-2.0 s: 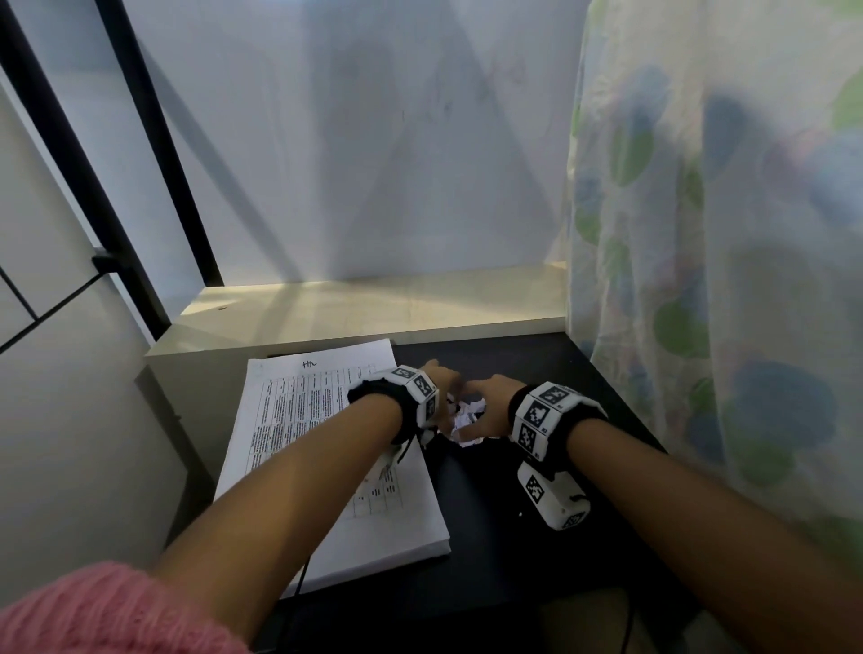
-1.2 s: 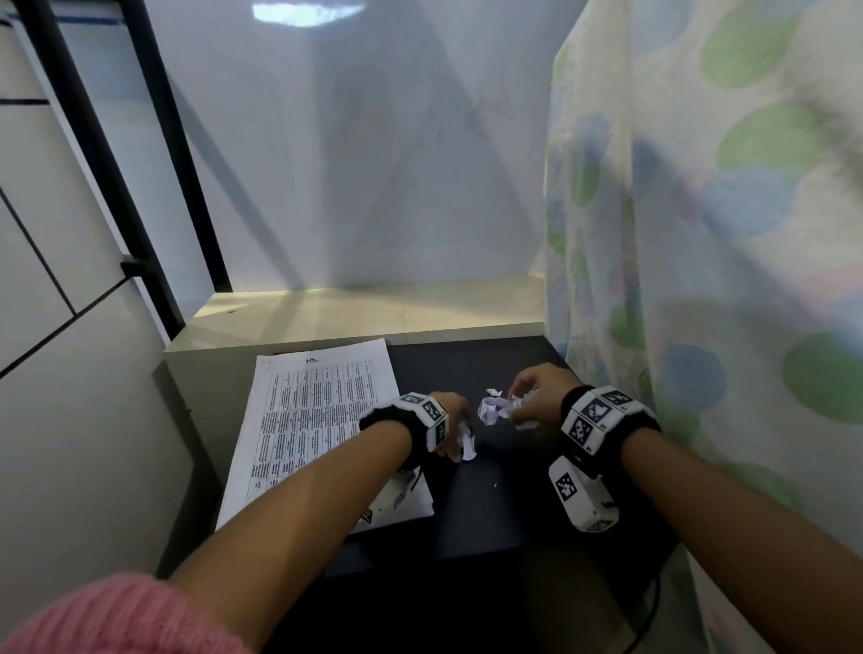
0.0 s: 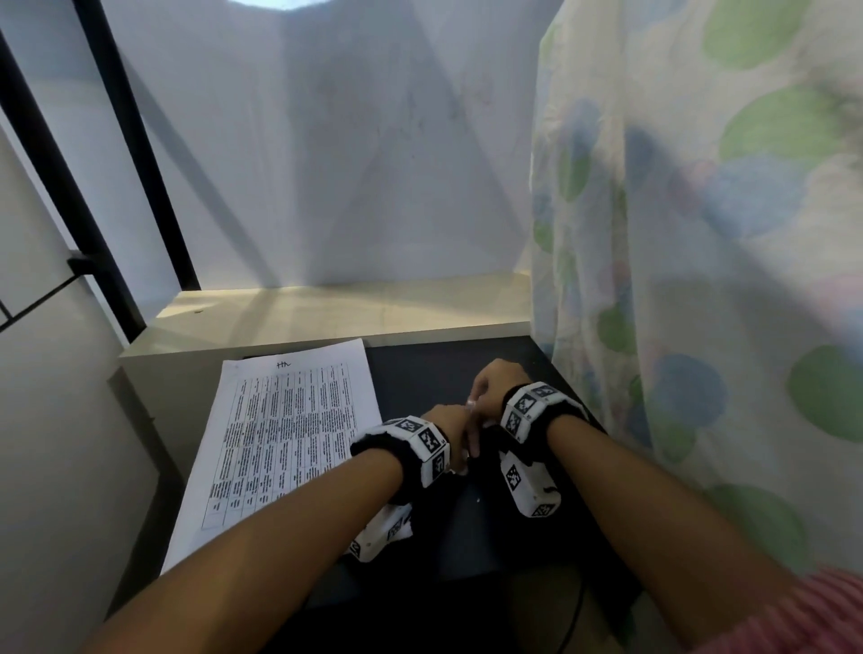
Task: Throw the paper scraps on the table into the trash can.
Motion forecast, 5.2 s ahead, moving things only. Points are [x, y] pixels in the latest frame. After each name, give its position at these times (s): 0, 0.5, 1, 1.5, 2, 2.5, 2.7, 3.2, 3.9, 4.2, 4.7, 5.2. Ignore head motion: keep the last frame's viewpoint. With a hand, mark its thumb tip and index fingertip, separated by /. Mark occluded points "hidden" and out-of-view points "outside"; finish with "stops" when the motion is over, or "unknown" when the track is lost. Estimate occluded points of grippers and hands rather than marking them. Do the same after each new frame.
bunch of crumpled white paper scraps: [472, 403] [538, 367] [548, 379] [550, 399] [470, 462] [105, 622] outside hidden hidden hidden hidden hidden
left hand: [460, 460]/[474, 449] [506, 404]/[498, 397] [507, 420]/[503, 411] [504, 476]/[490, 464] [388, 465]/[401, 458] [77, 627]/[76, 639] outside outside outside outside/[81, 653] [234, 495]/[244, 480] [427, 456]/[435, 434]
right hand: [466, 410]/[469, 408] [541, 379]/[553, 369] [549, 387]/[565, 377] [556, 408]/[566, 401] [475, 471]/[484, 464] [116, 640]/[115, 609] outside outside outside outside [381, 526]/[368, 517] [476, 509]/[477, 484]

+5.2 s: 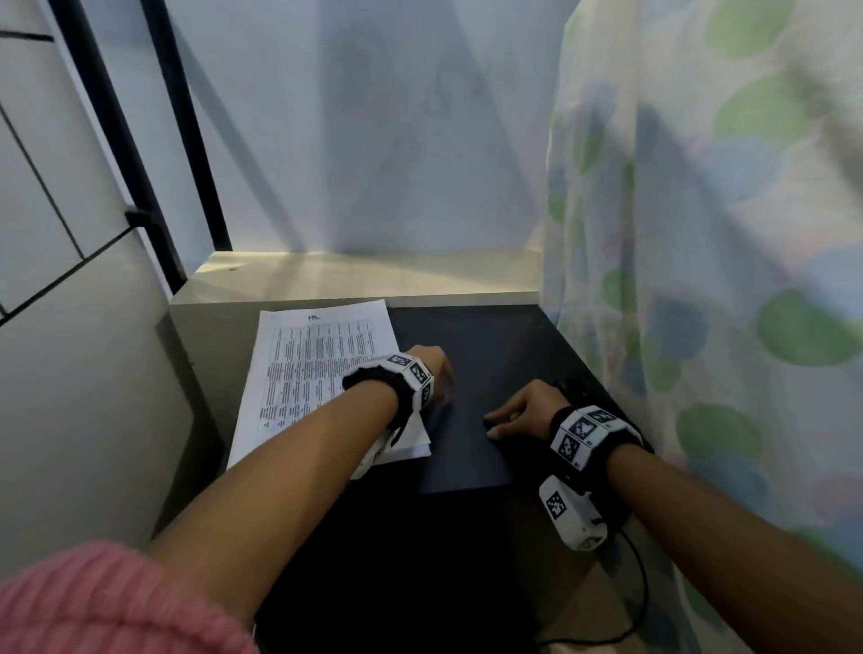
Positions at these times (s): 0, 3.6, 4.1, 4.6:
right hand: [487, 437]/[488, 420] [520, 414]/[523, 426] stops

